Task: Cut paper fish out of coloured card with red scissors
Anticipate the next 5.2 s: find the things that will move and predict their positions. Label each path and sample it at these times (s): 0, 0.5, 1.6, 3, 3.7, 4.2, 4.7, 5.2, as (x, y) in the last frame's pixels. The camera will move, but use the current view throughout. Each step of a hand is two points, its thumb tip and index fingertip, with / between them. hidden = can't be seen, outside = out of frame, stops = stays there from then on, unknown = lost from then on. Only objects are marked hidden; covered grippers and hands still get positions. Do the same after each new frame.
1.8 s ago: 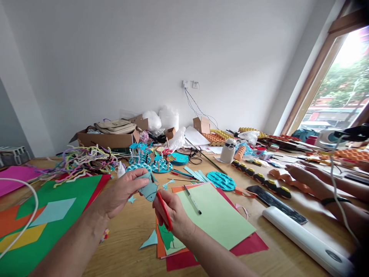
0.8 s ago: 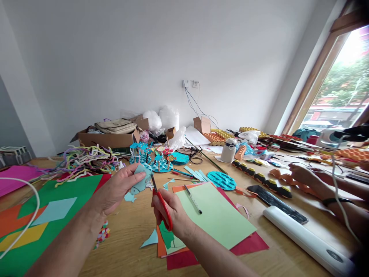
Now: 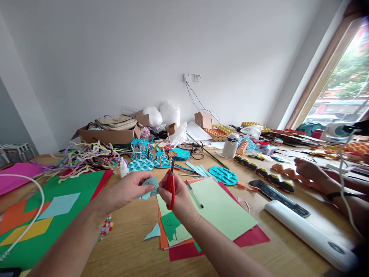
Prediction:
red-handled scissors: (171, 183) (179, 179) (161, 199) stops
light blue paper fish: (150, 187) (158, 175) (143, 163) stops
left hand: (158, 184)/(154, 189) (165, 178)/(163, 182) (149, 167)/(151, 170) (152, 166)/(151, 171) (151, 167)/(151, 173) (151, 169)/(150, 173) (150, 168)/(150, 173) (145, 165)/(147, 168)
right hand: (157, 188)/(164, 184) (166, 178)/(172, 178) (152, 190)/(153, 206) (150, 191)/(155, 204) (151, 193)/(156, 204) (151, 195)/(156, 204) (152, 195)/(157, 204) (153, 194)/(160, 203)

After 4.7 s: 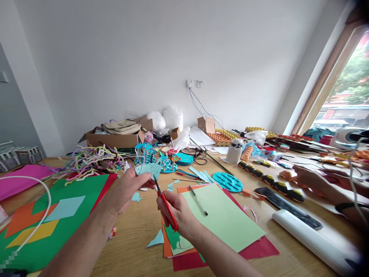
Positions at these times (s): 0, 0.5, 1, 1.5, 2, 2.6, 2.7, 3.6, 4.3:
light blue paper fish: (148, 170) (150, 170) (147, 176) (152, 179) (155, 183) stops
left hand: (155, 173)/(155, 178) (151, 170)/(152, 173) (150, 175)/(148, 179) (157, 178)/(156, 179) (159, 178)/(157, 181) (160, 178)/(158, 182) (159, 178)/(158, 181) (158, 176)/(156, 185) (159, 177)/(155, 185)

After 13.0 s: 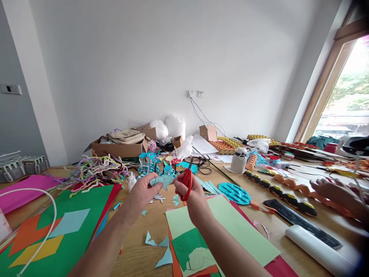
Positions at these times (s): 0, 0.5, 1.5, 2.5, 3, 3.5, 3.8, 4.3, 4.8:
red-handled scissors: (187, 180) (187, 177) (174, 215) (176, 215) stops
light blue paper fish: (163, 181) (166, 176) (155, 179) (158, 181) (159, 180) stops
right hand: (174, 181)/(177, 180) (174, 177)/(178, 175) (166, 207)/(170, 221) (167, 207)/(170, 220) (170, 211)/(176, 223) (171, 213)/(176, 225) stops

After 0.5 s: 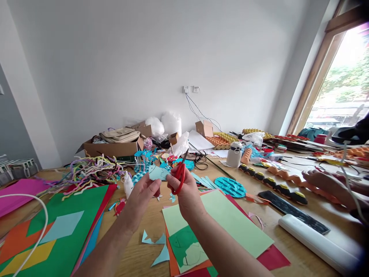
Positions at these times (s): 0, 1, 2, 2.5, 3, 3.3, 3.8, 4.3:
red-handled scissors: (180, 175) (168, 214) (170, 213) stops
light blue paper fish: (159, 174) (148, 178) (151, 180) (152, 179) stops
right hand: (167, 175)/(172, 172) (160, 206)/(164, 220) (161, 206)/(164, 219) (165, 209)/(170, 222) (165, 211)/(170, 223) stops

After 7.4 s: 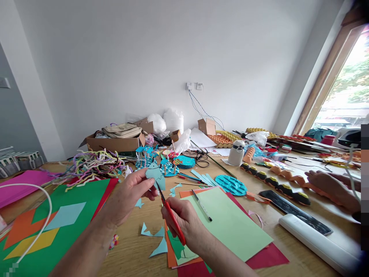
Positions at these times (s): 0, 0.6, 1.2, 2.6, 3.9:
left hand: (156, 179)/(159, 184) (155, 174)/(152, 182) (160, 179)/(157, 180) (164, 180)/(160, 181) (160, 179)/(160, 183)
right hand: (164, 209)/(170, 220) (162, 209)/(171, 220) (161, 202)/(165, 218) (164, 202)/(165, 219) (162, 206)/(166, 219)

